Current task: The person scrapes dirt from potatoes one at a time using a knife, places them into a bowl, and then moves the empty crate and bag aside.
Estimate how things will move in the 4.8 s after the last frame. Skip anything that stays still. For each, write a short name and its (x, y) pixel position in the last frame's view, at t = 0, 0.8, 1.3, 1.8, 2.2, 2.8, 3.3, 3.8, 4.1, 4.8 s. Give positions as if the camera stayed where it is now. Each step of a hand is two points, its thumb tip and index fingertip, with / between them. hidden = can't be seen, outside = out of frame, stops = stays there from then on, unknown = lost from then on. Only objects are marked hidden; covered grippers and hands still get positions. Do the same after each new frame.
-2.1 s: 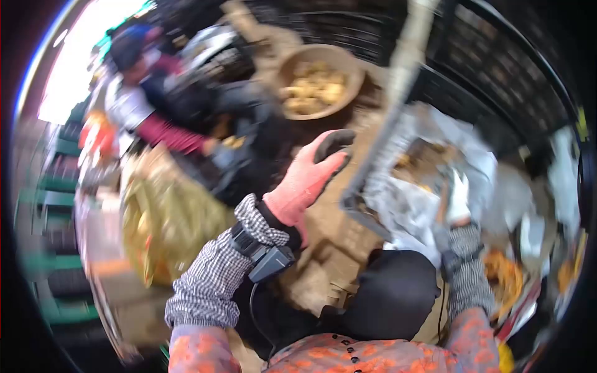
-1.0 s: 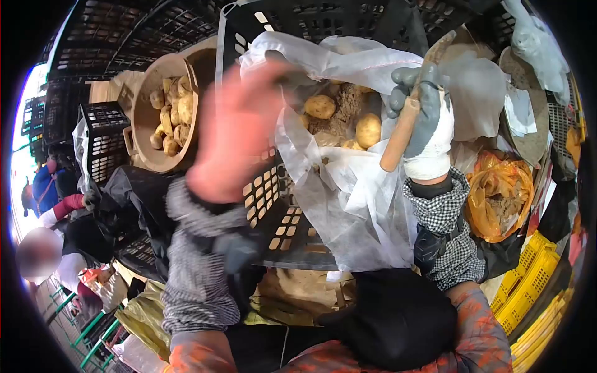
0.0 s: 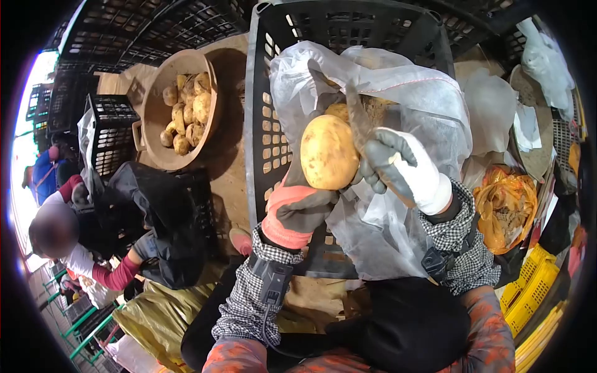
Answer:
knife with wooden handle: (368, 149) (370, 143) (383, 136) (391, 137) (390, 137) (366, 156) (382, 154) (363, 153) (360, 166) (387, 206)
large oval yellow potato: (329, 152) (335, 153) (331, 151) (347, 154) (343, 155) (335, 159) (336, 157) (324, 158) (328, 157) (344, 157)
left hand: (316, 170)/(319, 143) (344, 185)/(319, 123) (348, 183)/(318, 125) (358, 189)/(329, 127) (353, 184)/(325, 130) (332, 177)/(320, 138) (346, 183)/(298, 131) (340, 181)/(313, 138) (340, 179)/(304, 133) (362, 183)/(301, 127)
right hand: (381, 150)/(377, 153) (382, 155)/(368, 143) (378, 153)/(370, 122) (376, 168)/(362, 115) (379, 162)/(363, 118) (377, 172)/(370, 139) (384, 143)/(370, 134) (369, 171)/(363, 149) (367, 171)/(361, 166) (376, 163)/(371, 118)

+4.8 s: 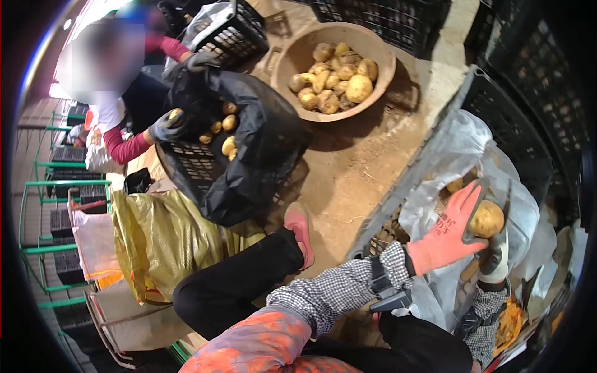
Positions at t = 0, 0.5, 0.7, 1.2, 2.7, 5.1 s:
knife with wooden handle: (474, 266) (497, 237) (492, 240) (494, 235) (494, 245) hidden
large oval yellow potato: (485, 219) (390, 195) (279, 184) (251, 180) (238, 186) hidden
left hand: (476, 242)/(479, 183) (386, 250)/(380, 175) (301, 227)/(264, 152) (236, 209)/(237, 155) (211, 173)/(228, 151) (64, 235)/(61, 215)
right hand: (495, 235)/(493, 203) (509, 210)/(503, 195) (500, 208)/(493, 196) (503, 213)/(495, 194) (507, 218)/(499, 198) (467, 275)/(486, 257)

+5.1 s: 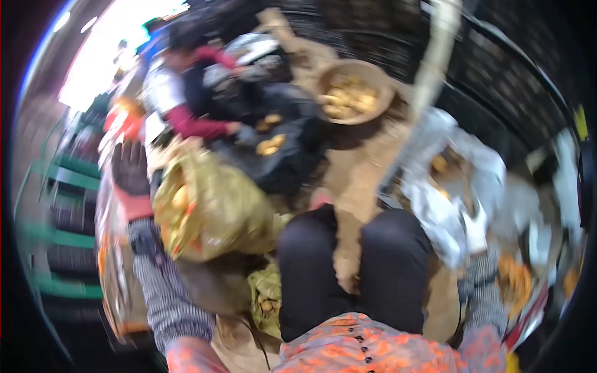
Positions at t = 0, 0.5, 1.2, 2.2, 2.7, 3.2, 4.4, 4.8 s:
knife with wooden handle: hidden (488, 172) (489, 169) (447, 174) (457, 164) (445, 181) (465, 171) (471, 166)
large round dirt-patched potato: (442, 195) (442, 195) (448, 169) (434, 157) (439, 158) (438, 168) (448, 173) (440, 159)
left hand: (125, 157)/(128, 142) (445, 179)/(448, 175) (449, 176)/(447, 161) (441, 165)/(432, 148) (443, 166)/(435, 145) (440, 177)/(438, 155) (442, 179)/(445, 153) (445, 170)/(437, 147)
right hand: (462, 211)/(472, 196) (482, 182)/(479, 176) (486, 175)/(478, 175) (448, 184)/(450, 172) (457, 177)/(457, 167) (450, 188)/(446, 178) (451, 179)/(460, 168) (466, 175)/(463, 167)

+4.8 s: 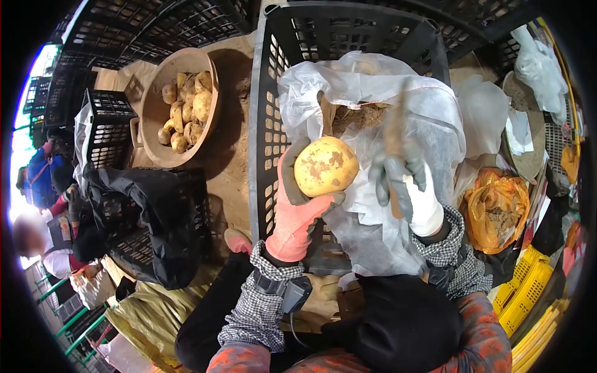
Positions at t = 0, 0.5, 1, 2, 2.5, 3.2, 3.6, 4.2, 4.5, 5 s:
knife with wooden handle: (395, 149) (370, 167) (362, 173) (367, 169) (369, 174) (379, 172) (377, 171) (390, 172) (388, 150) (386, 165)
large round dirt-patched potato: (326, 167) (331, 170) (330, 171) (333, 173) (336, 174) (346, 187) (344, 186) (298, 263) (125, 366) (143, 354)
left hand: (340, 201)/(309, 145) (345, 202)/(314, 144) (342, 200)/(314, 150) (347, 201)/(313, 152) (343, 200)/(317, 155) (351, 214)/(338, 157) (346, 209)/(333, 159) (315, 278)/(265, 246) (135, 359)/(117, 368) (161, 355)/(152, 352)
right hand: (389, 180)/(378, 156) (374, 183)/(362, 172) (367, 191)/(359, 190) (373, 185)/(360, 176) (372, 193)/(363, 178) (358, 222)/(358, 168) (358, 218)/(356, 167) (380, 158)/(372, 153) (377, 149)/(373, 142) (374, 154)/(372, 140)

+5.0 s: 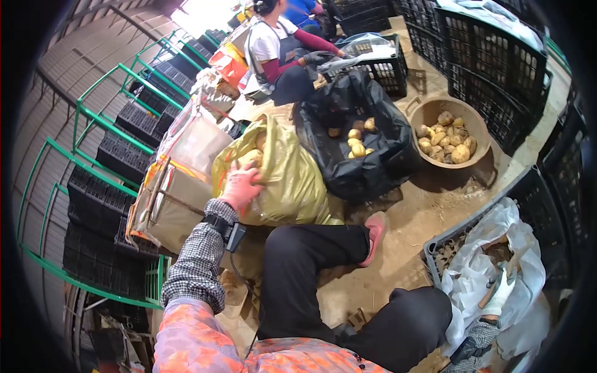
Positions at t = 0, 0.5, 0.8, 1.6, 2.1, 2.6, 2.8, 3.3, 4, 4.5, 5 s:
knife with wooden handle: (499, 280) (520, 282) (524, 285) (524, 284) (522, 279) (515, 273) (499, 286) (497, 279) (505, 280) (523, 284) (523, 280)
small round yellow potato: hidden hidden hidden (478, 263) (519, 254) (499, 251) (476, 238) (127, 190) hidden hidden hidden
left hand: (259, 181)/(256, 171) (368, 165)/(380, 146) (490, 254)/(495, 247) (476, 258)/(482, 256) (521, 253)/(525, 245) (500, 231)/(503, 248) (467, 222)/(478, 233) (125, 188)/(124, 177) (163, 159)/(157, 143) (478, 269)/(489, 257) (498, 252)/(497, 241)
right hand: (503, 268)/(506, 263) (524, 274)/(522, 269) (528, 280)/(525, 274) (530, 283)/(523, 276) (521, 279)/(520, 270) (511, 274)/(513, 268) (506, 277)/(507, 273) (505, 262)/(508, 257) (512, 266)/(514, 260) (529, 278)/(525, 275) (527, 280)/(522, 274)

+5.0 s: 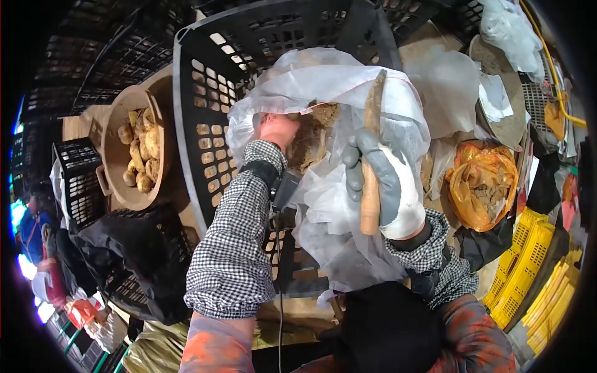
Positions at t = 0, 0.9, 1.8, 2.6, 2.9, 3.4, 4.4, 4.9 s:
knife with wooden handle: (370, 149) (323, 178) (325, 169) (341, 164) (327, 174) (328, 172) (329, 179) (332, 173)
medium oval yellow potato: hidden (282, 191) (286, 186) (305, 198) (288, 190) (290, 181) (284, 178) (286, 185)
left hand: (301, 119)/(287, 113) (280, 210)/(280, 154) (292, 212)/(282, 154) (309, 222)/(293, 158) (302, 218)/(282, 157) (293, 209)/(279, 150) (257, 183)/(272, 151) (293, 223)/(264, 150)
right hand: (377, 142)/(356, 144) (327, 189)/(314, 187) (330, 191)/(320, 179) (339, 184)/(339, 147) (333, 196)/(324, 170) (329, 195)/(315, 176) (326, 200)/(320, 193) (338, 188)/(325, 179)

